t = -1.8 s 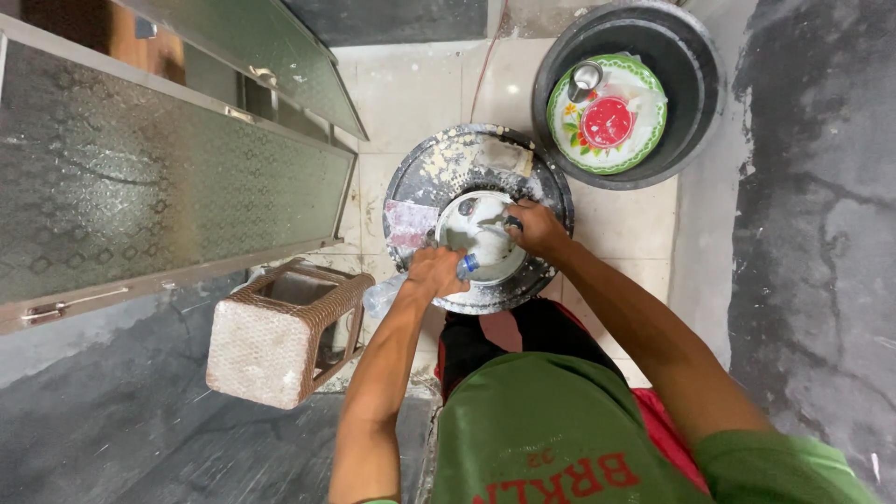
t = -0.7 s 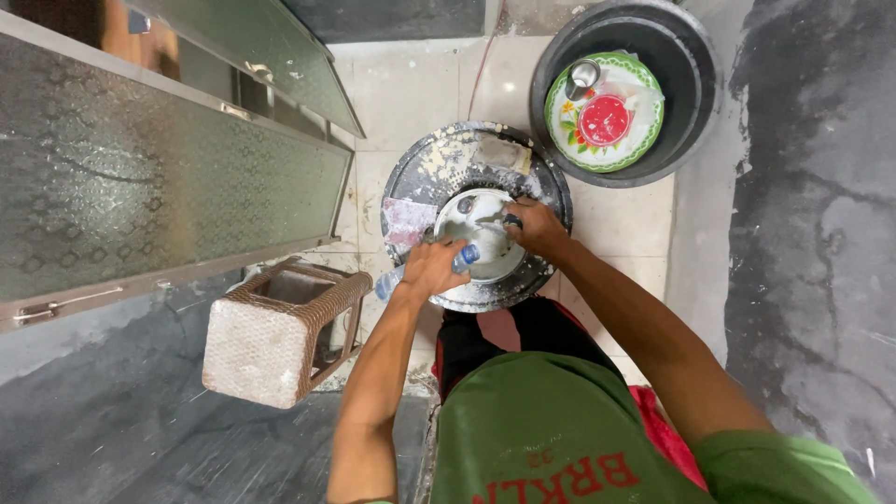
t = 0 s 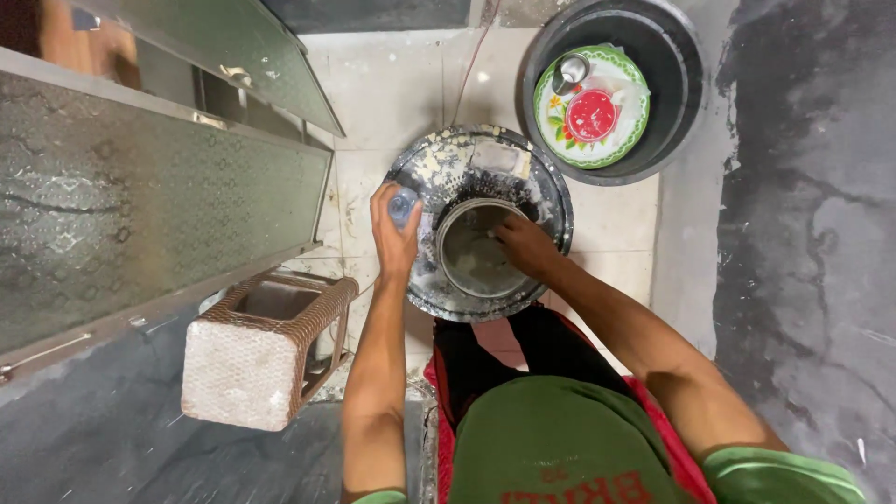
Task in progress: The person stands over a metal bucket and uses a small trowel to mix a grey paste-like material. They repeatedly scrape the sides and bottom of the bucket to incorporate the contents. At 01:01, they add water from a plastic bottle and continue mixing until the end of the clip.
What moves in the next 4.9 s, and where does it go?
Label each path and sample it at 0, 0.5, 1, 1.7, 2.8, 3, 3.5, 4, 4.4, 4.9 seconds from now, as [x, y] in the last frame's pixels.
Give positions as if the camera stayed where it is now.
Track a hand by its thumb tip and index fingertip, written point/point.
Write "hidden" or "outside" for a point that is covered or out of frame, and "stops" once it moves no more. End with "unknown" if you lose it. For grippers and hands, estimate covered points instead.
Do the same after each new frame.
clear plastic water bottle: [402, 209] [413, 208] [419, 194] [413, 193] [399, 201] stops
small trowel: [496, 232] [494, 226] [492, 232] [487, 249] [478, 247] [475, 264] [458, 263] [483, 262] [483, 254] [478, 263]
small bucket of grey paste: [484, 248] [484, 248] [484, 248] [484, 248] [469, 251] [468, 253] stops
left hand: [420, 204]/[399, 188] [432, 211]/[411, 188] [430, 207]/[414, 179] [423, 198]/[412, 176] [441, 264]/[429, 250] [438, 264]/[425, 251] [436, 266]/[425, 255] [433, 268]/[422, 258] stops
right hand: [499, 245]/[493, 232] [508, 256]/[500, 240] [509, 242]/[500, 236] [494, 267]/[490, 253] [495, 256]/[481, 247] [494, 268]/[480, 268] [485, 279]/[474, 274] [500, 262]/[491, 261] [492, 254]/[500, 252] [490, 262]/[483, 261]

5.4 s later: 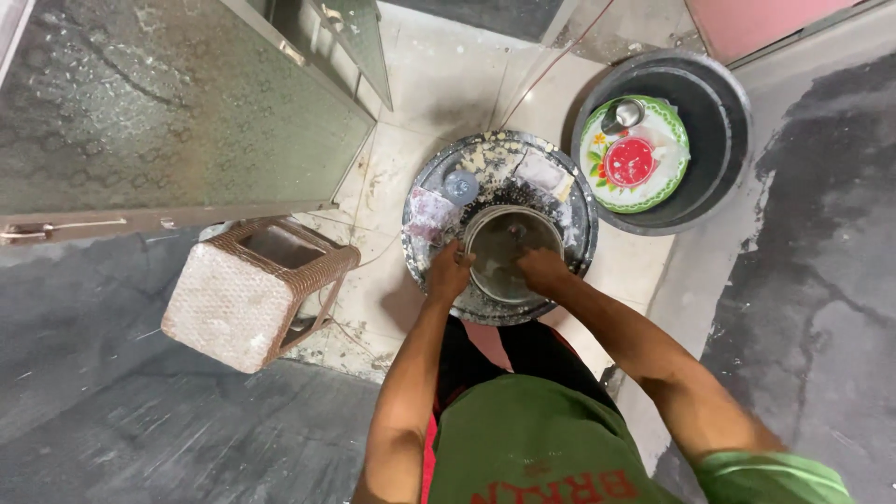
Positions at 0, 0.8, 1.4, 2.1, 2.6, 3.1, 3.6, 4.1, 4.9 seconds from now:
small trowel: [514, 266] [524, 251] [518, 252] [514, 238] [518, 264] [517, 258] [501, 260] [508, 269] [495, 256]
right hand: [526, 274]/[515, 266] [535, 257]/[535, 259] [526, 255]/[524, 251] [523, 248]/[518, 238] [530, 261]/[526, 256] [530, 258]/[532, 253] [521, 266]/[521, 258] [526, 274]/[517, 268] [517, 270]/[510, 265]

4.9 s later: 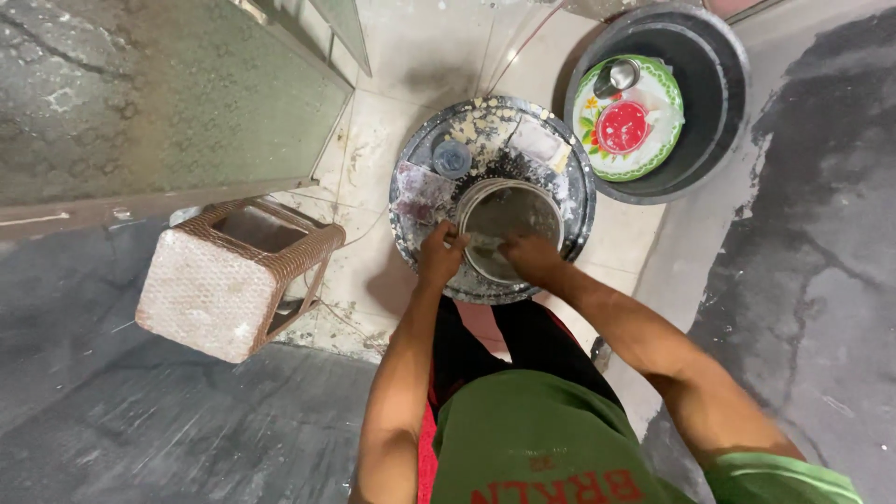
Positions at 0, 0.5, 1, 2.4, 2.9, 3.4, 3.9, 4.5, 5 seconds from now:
small trowel: [489, 244] [518, 240] [517, 231] [515, 234] [510, 240] [502, 243] [508, 235] [512, 241] [495, 223]
right hand: [511, 258]/[503, 252] [530, 245]/[523, 242] [532, 239]/[526, 233] [529, 237]/[531, 238] [524, 250]/[527, 248] [517, 249]/[522, 251] [520, 234]/[525, 236] [523, 250]/[517, 239] [493, 239]/[494, 227]

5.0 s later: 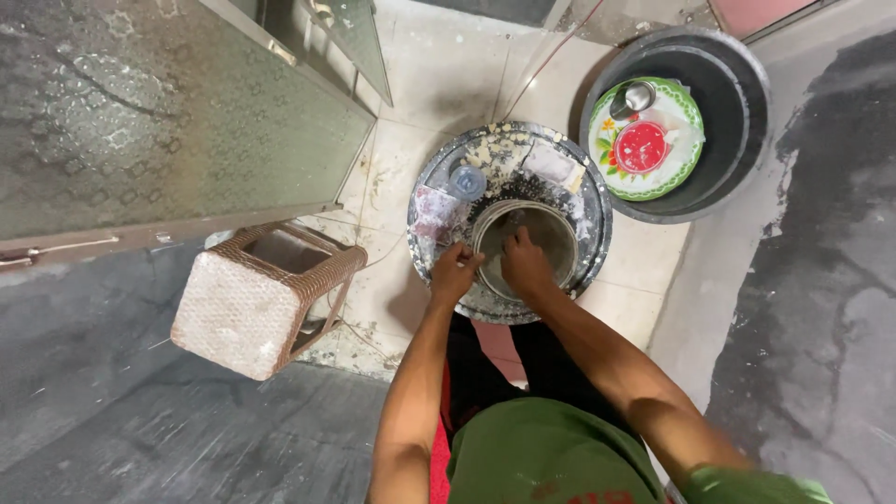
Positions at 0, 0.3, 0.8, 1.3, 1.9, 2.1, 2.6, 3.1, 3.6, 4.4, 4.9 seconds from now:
small trowel: [507, 241] [495, 242] [523, 258] [537, 254] [531, 253] [523, 261] [523, 267] [532, 261] [527, 256] [515, 255] [498, 266]
left hand: [483, 257]/[471, 260] [483, 257]/[472, 262] [484, 257]/[473, 263] [482, 257]/[471, 263] [481, 256]/[469, 262] [485, 252]/[472, 251] [499, 242]/[488, 214] [478, 255]/[469, 237] [475, 253]/[464, 243] stops
right hand: [505, 257]/[506, 245] [496, 260]/[494, 250] [520, 264]/[520, 249] [542, 264]/[536, 257] [543, 262]/[536, 257] [531, 272]/[529, 268] [528, 277]/[534, 274] [540, 271]/[536, 266] [528, 261]/[537, 254] [514, 263]/[517, 249] [498, 270]/[506, 259]

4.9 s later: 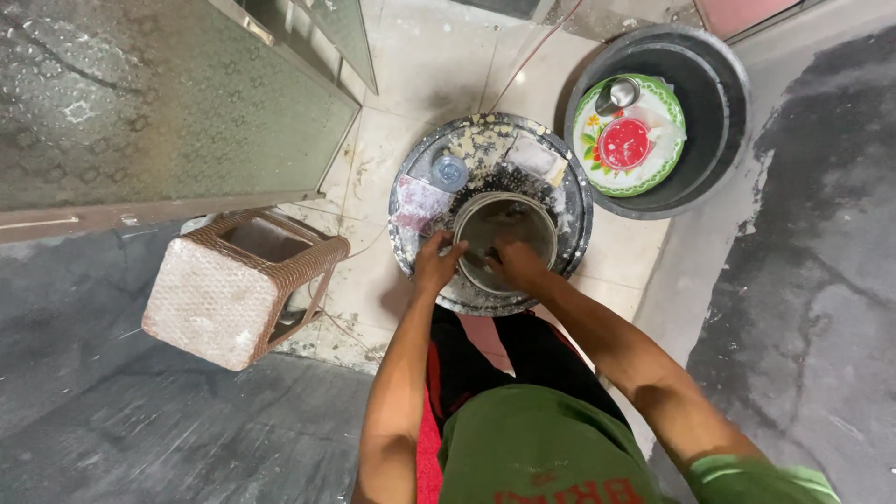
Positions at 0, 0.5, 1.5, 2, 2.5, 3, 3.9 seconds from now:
small trowel: [487, 258] [468, 261] [505, 255] [500, 258] [514, 248] [530, 236] [526, 238]
right hand: [487, 261]/[495, 251] [472, 272]/[467, 260] [508, 267]/[512, 250] [510, 260]/[507, 251] [522, 253]/[521, 241] [536, 239]/[539, 235] [534, 249]/[543, 219]

